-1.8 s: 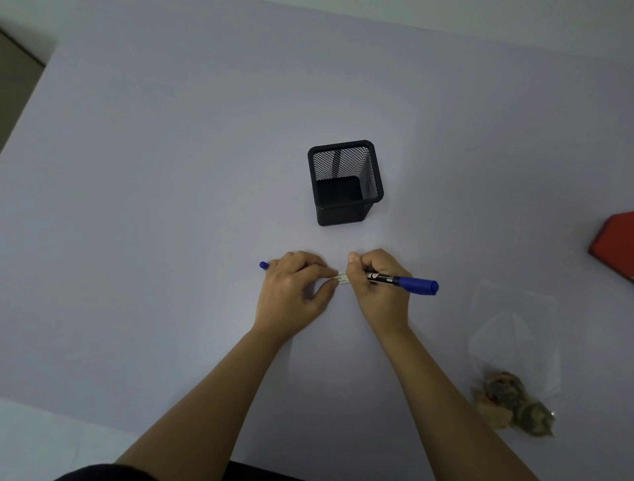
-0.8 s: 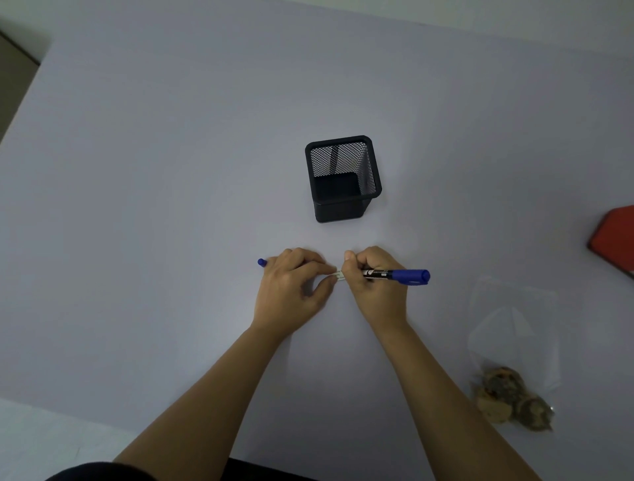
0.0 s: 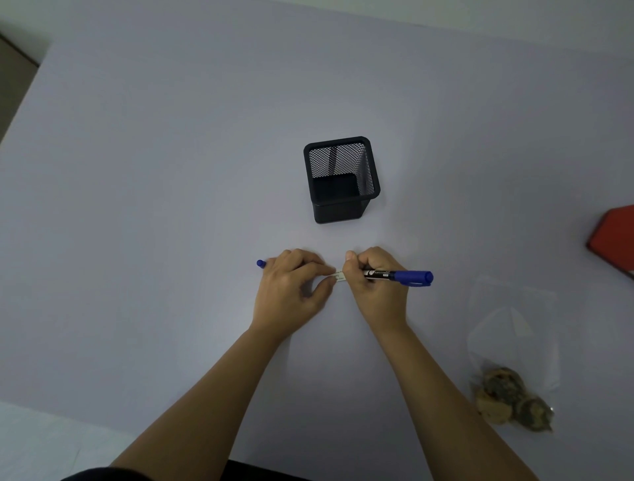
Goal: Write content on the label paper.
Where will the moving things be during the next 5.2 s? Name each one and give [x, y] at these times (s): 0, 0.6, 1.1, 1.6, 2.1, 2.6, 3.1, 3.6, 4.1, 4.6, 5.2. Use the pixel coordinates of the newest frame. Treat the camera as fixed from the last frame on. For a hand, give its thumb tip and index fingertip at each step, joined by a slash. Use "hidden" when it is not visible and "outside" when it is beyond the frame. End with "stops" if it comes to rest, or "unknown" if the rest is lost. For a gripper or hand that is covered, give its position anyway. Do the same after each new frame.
blue marker pen: [388, 276] [388, 277] [387, 278] [384, 280] [384, 278] [383, 279] [382, 277] [388, 277] [436, 262] [462, 274] [422, 267]
small blue pen cap: [262, 263] [262, 263] [262, 263] [262, 263] [262, 263] [262, 263] [262, 263] [262, 263] [262, 263] [289, 263] [337, 264]
left hand: [332, 277]/[330, 270] [331, 278]/[329, 271] [332, 277]/[331, 271] [332, 278]/[330, 270] [332, 277]/[330, 269] [332, 278]/[330, 270] [332, 276]/[330, 270] [332, 276]/[330, 270] [332, 273]/[332, 265] [285, 263]/[278, 241] [324, 264]/[334, 258]
right hand: [349, 253]/[355, 275] [350, 254]/[356, 275] [350, 256]/[356, 276] [348, 257]/[354, 278] [351, 255]/[355, 276] [350, 257]/[356, 278] [350, 256]/[357, 278] [353, 253]/[359, 276] [401, 232]/[396, 260] [445, 249]/[427, 249] [411, 257]/[403, 256]

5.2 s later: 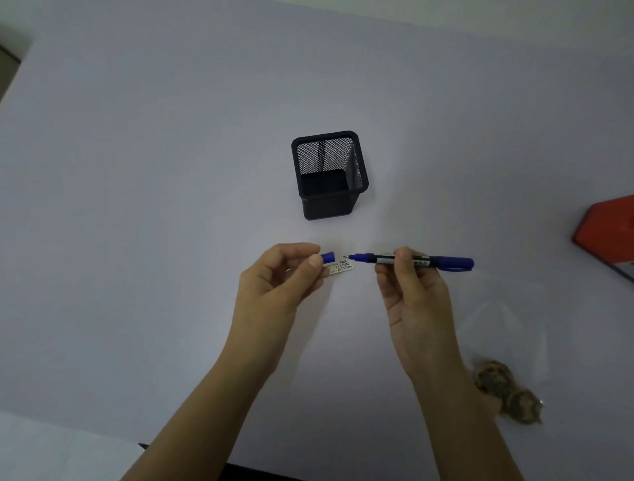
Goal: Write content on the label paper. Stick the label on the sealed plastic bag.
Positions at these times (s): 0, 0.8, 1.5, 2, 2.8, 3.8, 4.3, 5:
blue marker pen: [412, 261] [407, 254] [334, 183] [335, 165] stops
small blue pen cap: [327, 258] [342, 264] hidden hidden hidden hidden hidden hidden
small white written label: [339, 267] [339, 267] [339, 267] [339, 267] [334, 265] [338, 251] [337, 246] [339, 242]
left hand: [313, 258]/[323, 252] [332, 261]/[339, 252] [295, 176]/[287, 141] [271, 227]/[274, 216] [325, 263]/[325, 265] [331, 256]/[341, 259] [331, 248]/[339, 251] [330, 239]/[339, 242]
right hand: [400, 251]/[392, 249] [386, 246]/[387, 234] [341, 156]/[336, 139] [380, 224]/[389, 199] [345, 264]/[344, 258] [342, 248]/[339, 237] [344, 243]/[342, 233] [350, 243]/[353, 233]

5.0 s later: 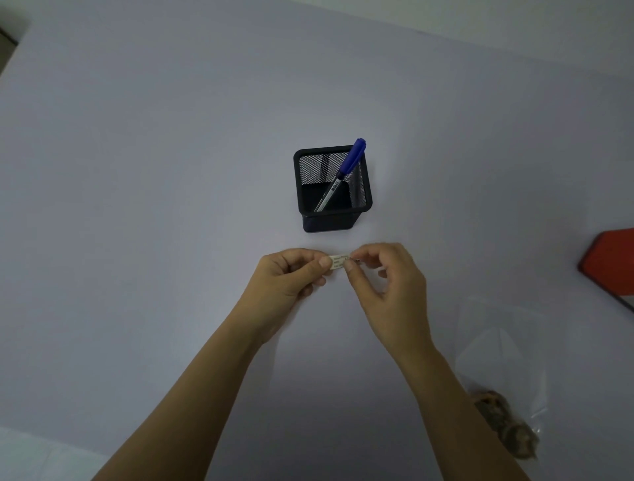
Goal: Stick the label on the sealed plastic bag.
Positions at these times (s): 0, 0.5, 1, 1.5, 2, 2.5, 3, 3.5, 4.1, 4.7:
small white written label: [339, 262] [338, 258] [342, 273] [347, 281] [362, 278] [362, 274] [448, 291] [531, 334] [518, 354] [515, 353]
clear plastic bag of dried slices: [500, 377] [500, 377] [500, 377] [500, 377] [500, 377] [500, 377] [500, 377] [503, 387] [481, 374] [481, 375]
left hand: [329, 259]/[338, 262] [334, 262]/[344, 263] [334, 267]/[345, 273] [340, 275]/[349, 281] [289, 266]/[290, 279] [331, 280]/[347, 273] [406, 300]/[436, 291] [519, 330]/[505, 340] [512, 343]/[501, 354] [511, 340]/[500, 354]
right hand: [349, 263]/[353, 252] [347, 270]/[340, 256] [348, 279]/[343, 269] [347, 285]/[347, 278] [371, 279]/[367, 279] [375, 278]/[371, 277] [440, 303]/[434, 292] [550, 351]/[563, 329] [514, 364]/[529, 325] [522, 347]/[527, 325]

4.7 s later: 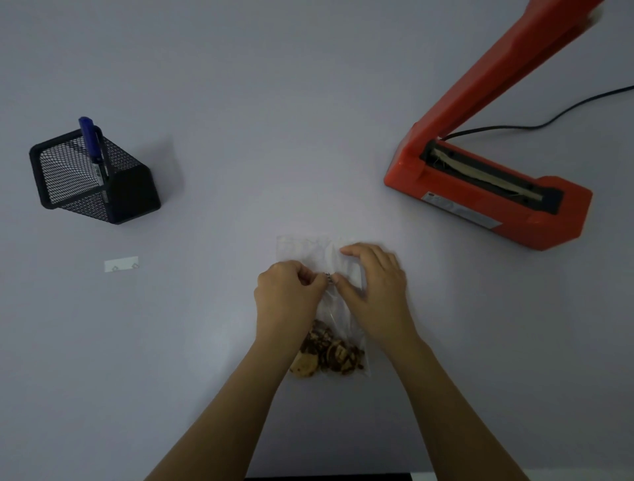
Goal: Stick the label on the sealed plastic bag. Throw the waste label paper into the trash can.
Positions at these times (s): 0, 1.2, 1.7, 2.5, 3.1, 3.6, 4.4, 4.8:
small white written label: [325, 279] [320, 277] [321, 277] [319, 276] [313, 257] [270, 29] [276, 25] [276, 25]
clear plastic bag of dried slices: [325, 308] [324, 308] [324, 307] [323, 304] [318, 285] [273, 68] [278, 53] [278, 53]
black mesh pen holder: [96, 177] [96, 177] [96, 177] [96, 177] [96, 177] [96, 177] [96, 177] [112, 147]
left hand: [324, 269]/[318, 284] [309, 300]/[302, 274] [311, 296]/[303, 268] [302, 289]/[292, 256] [290, 318]/[267, 285] [244, 88]/[218, 69] [183, 64]/[146, 25] [140, 138]/[76, 92]
right hand: [335, 271]/[341, 251] [341, 298]/[334, 264] [338, 299]/[337, 262] [350, 290]/[363, 247] [320, 335]/[358, 291] [274, 98]/[315, 69] [269, 135]/[293, 117] [263, 152]/[291, 126]

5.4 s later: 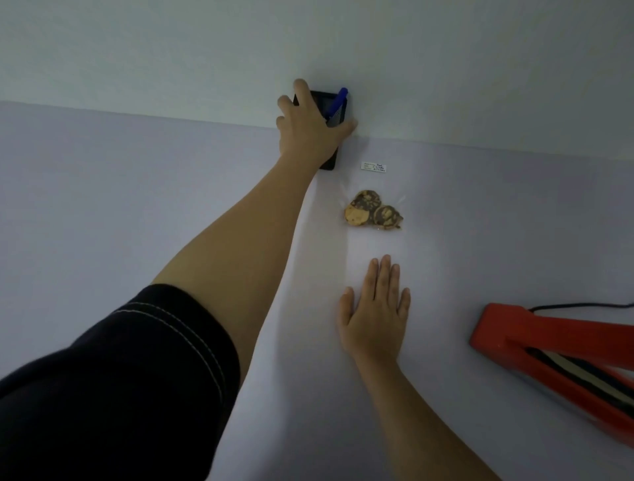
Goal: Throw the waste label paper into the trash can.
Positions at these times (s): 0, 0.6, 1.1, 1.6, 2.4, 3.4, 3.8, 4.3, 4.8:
blue marker pen: [331, 109] [320, 124] stops
white label backing paper: hidden hidden hidden [233, 377] [199, 400] outside outside hidden hidden
left hand: [353, 122]/[306, 91] [255, 299]/[257, 285] [231, 395]/[222, 363] [229, 389]/[228, 380] [202, 403]/[202, 399] outside outside outside outside
right hand: [353, 291]/[380, 262] [353, 291]/[379, 263] [353, 289]/[379, 261] [353, 290]/[380, 261] [307, 313]/[316, 282] outside outside/[130, 460] [159, 472]/[154, 446] outside

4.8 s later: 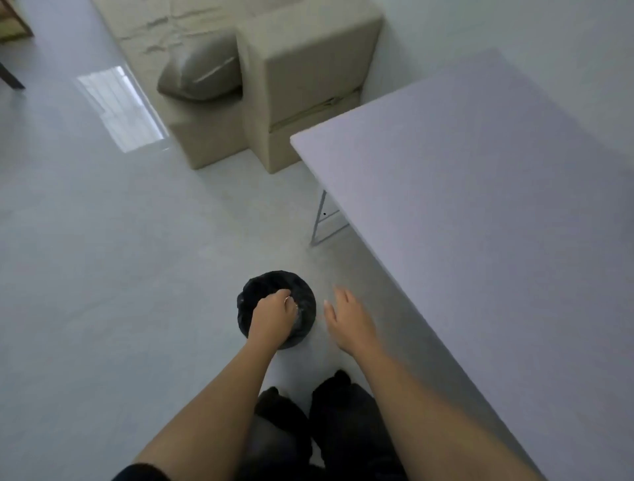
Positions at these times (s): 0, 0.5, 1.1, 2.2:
left hand: [287, 297]/[290, 293] [565, 338]/[552, 303] outside outside
right hand: [326, 302]/[335, 288] [609, 382]/[628, 377] outside outside

